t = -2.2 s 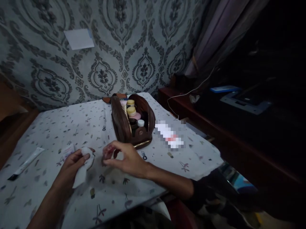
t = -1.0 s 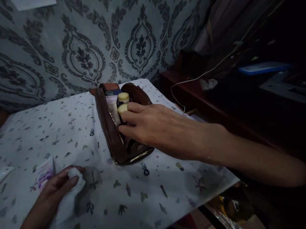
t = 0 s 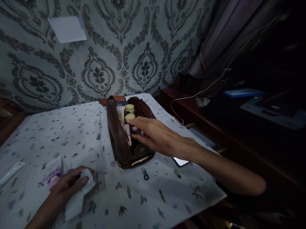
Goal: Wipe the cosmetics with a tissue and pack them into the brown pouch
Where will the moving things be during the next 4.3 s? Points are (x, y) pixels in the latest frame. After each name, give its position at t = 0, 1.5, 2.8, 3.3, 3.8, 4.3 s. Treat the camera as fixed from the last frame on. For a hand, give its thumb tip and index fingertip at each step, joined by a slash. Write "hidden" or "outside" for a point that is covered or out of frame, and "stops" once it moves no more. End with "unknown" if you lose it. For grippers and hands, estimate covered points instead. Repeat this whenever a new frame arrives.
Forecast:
white tissue: (80, 193) (81, 194) (77, 198) (78, 200) (80, 190) (38, 184)
left hand: (90, 176)/(92, 171) (90, 180)/(94, 172) (86, 184)/(91, 178) (88, 185)/(93, 180) (87, 183)/(90, 175) (38, 167)/(41, 161)
right hand: (133, 135)/(123, 125) (138, 122)/(134, 119) (125, 103)/(127, 101) (128, 105)/(130, 107) (124, 110)/(125, 106) (86, 193)/(84, 187)

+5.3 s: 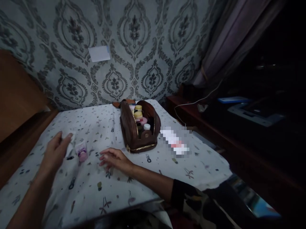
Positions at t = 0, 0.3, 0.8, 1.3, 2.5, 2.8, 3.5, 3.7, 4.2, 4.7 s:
white tissue: (70, 146) (106, 146) (110, 145) (100, 146) (105, 143) (98, 142) (90, 145) (91, 143) (103, 150) (102, 149)
slim white tube with black cap: (70, 151) (107, 144) (112, 147) (106, 154) (109, 149) (105, 151) (102, 150) (101, 150) (102, 143) (103, 145)
left hand: (75, 135)/(69, 141) (108, 136)/(105, 138) (114, 145)/(109, 135) (101, 138)/(101, 143) (112, 145)/(103, 134) (105, 140)/(98, 138) (87, 132)/(95, 141) (89, 132)/(97, 142) (108, 144)/(103, 129) (104, 139)/(100, 133)
right hand: (105, 157)/(101, 155) (110, 151)/(106, 149) (110, 154)/(111, 154) (105, 163)/(104, 159) (108, 158)/(113, 155) (107, 161)/(112, 159) (106, 161)/(109, 161) (102, 163)/(105, 165) (105, 156)/(106, 159) (104, 158)/(108, 156)

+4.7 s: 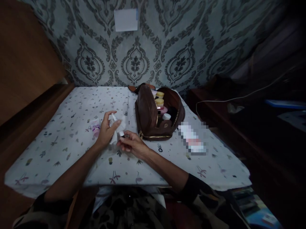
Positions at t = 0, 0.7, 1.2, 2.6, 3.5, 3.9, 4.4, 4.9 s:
white tissue: (117, 129) (110, 127) (118, 130) (119, 137) (110, 143) (118, 136) (123, 141) (118, 136)
slim white tube with black cap: (118, 125) (117, 128) (119, 125) (126, 128) (121, 138) (123, 123) (125, 122) (115, 125)
left hand: (120, 120)/(116, 113) (112, 113)/(111, 120) (123, 123)/(120, 119) (126, 126)/(122, 134) (123, 125)/(124, 137) (126, 125)/(123, 129) (129, 131)/(125, 129) (123, 125)/(115, 110)
right hand: (120, 138)/(122, 137) (120, 138)/(118, 134) (124, 133)/(123, 132) (130, 126)/(130, 127) (128, 132)/(128, 131) (125, 132)/(128, 129) (122, 140)/(127, 135) (123, 138)/(124, 135)

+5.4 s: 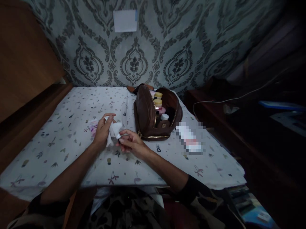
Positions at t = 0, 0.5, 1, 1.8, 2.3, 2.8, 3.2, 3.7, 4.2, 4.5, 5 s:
white tissue: (114, 130) (120, 142) (120, 141) (121, 143) (111, 130) (96, 123) (97, 125) (103, 123) (115, 118) (105, 120) (119, 128)
slim white tube with black cap: (115, 129) (129, 116) (173, 99) (167, 101) (164, 101) stops
pink and white cream tube: (93, 128) (93, 128) (93, 128) (93, 128) (93, 128) (93, 128) (101, 129) (110, 130) (131, 136) (118, 130) (121, 120)
left hand: (112, 115)/(114, 117) (125, 128)/(123, 134) (126, 128)/(124, 134) (127, 129)/(125, 136) (113, 116)/(114, 123) (95, 113)/(94, 114) (100, 126)/(99, 119) (107, 123)/(104, 111) (116, 115)/(115, 113) (106, 113)/(105, 113) (122, 121)/(119, 119)
right hand: (119, 140)/(119, 136) (133, 131)/(136, 129) (176, 107)/(178, 105) (165, 102)/(164, 99) (170, 102)/(167, 104) (123, 137)/(121, 138) (108, 139)/(109, 138) (110, 140)/(109, 134) (113, 136)/(114, 130) (112, 138)/(110, 131) (118, 131)/(118, 125)

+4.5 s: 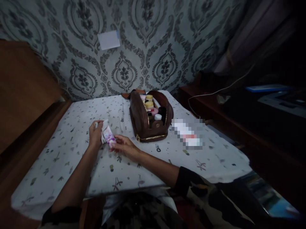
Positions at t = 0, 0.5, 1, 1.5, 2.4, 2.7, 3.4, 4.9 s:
white tissue: (103, 129) (117, 135) (112, 140) (104, 133) (105, 132) (106, 131) (114, 137) (110, 140)
pink and white cream tube: (109, 136) (108, 127) (103, 128) (94, 136) (95, 137) (94, 137) (106, 129) (92, 134)
left hand: (103, 122)/(103, 122) (119, 128)/(116, 126) (117, 126)/(121, 126) (104, 121)/(108, 119) (102, 121)/(103, 125) (101, 120)/(105, 121) (118, 131)/(115, 129) (116, 130)/(111, 124)
right hand: (110, 145)/(109, 139) (115, 138)/(116, 132) (115, 138)/(113, 130) (112, 140)/(111, 139) (111, 144)/(111, 143) (112, 142)/(111, 140) (116, 134)/(122, 130) (111, 143)/(116, 137)

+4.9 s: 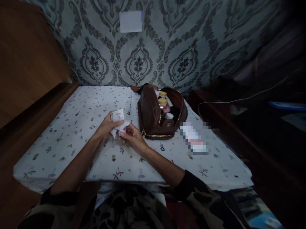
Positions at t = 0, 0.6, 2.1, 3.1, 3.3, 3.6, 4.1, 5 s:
white tissue: (117, 130) (111, 125) (111, 127) (124, 129) (121, 129) (123, 130) (115, 128) (113, 124)
pink and white cream tube: (120, 121) (119, 126) (119, 126) (124, 118) (124, 116) (129, 121) (126, 126) (123, 128)
left hand: (125, 121)/(119, 114) (114, 110)/(112, 114) (115, 111)/(111, 117) (131, 125)/(125, 121) (130, 126)/(126, 118) (129, 126)/(129, 124) (124, 117)/(119, 126) (120, 118)/(119, 122)
right hand: (119, 133)/(123, 128) (117, 135)/(119, 127) (122, 128)/(121, 131) (125, 128)/(124, 123) (126, 129)/(125, 121) (130, 122)/(130, 122) (128, 124)/(129, 124) (123, 130)/(126, 121)

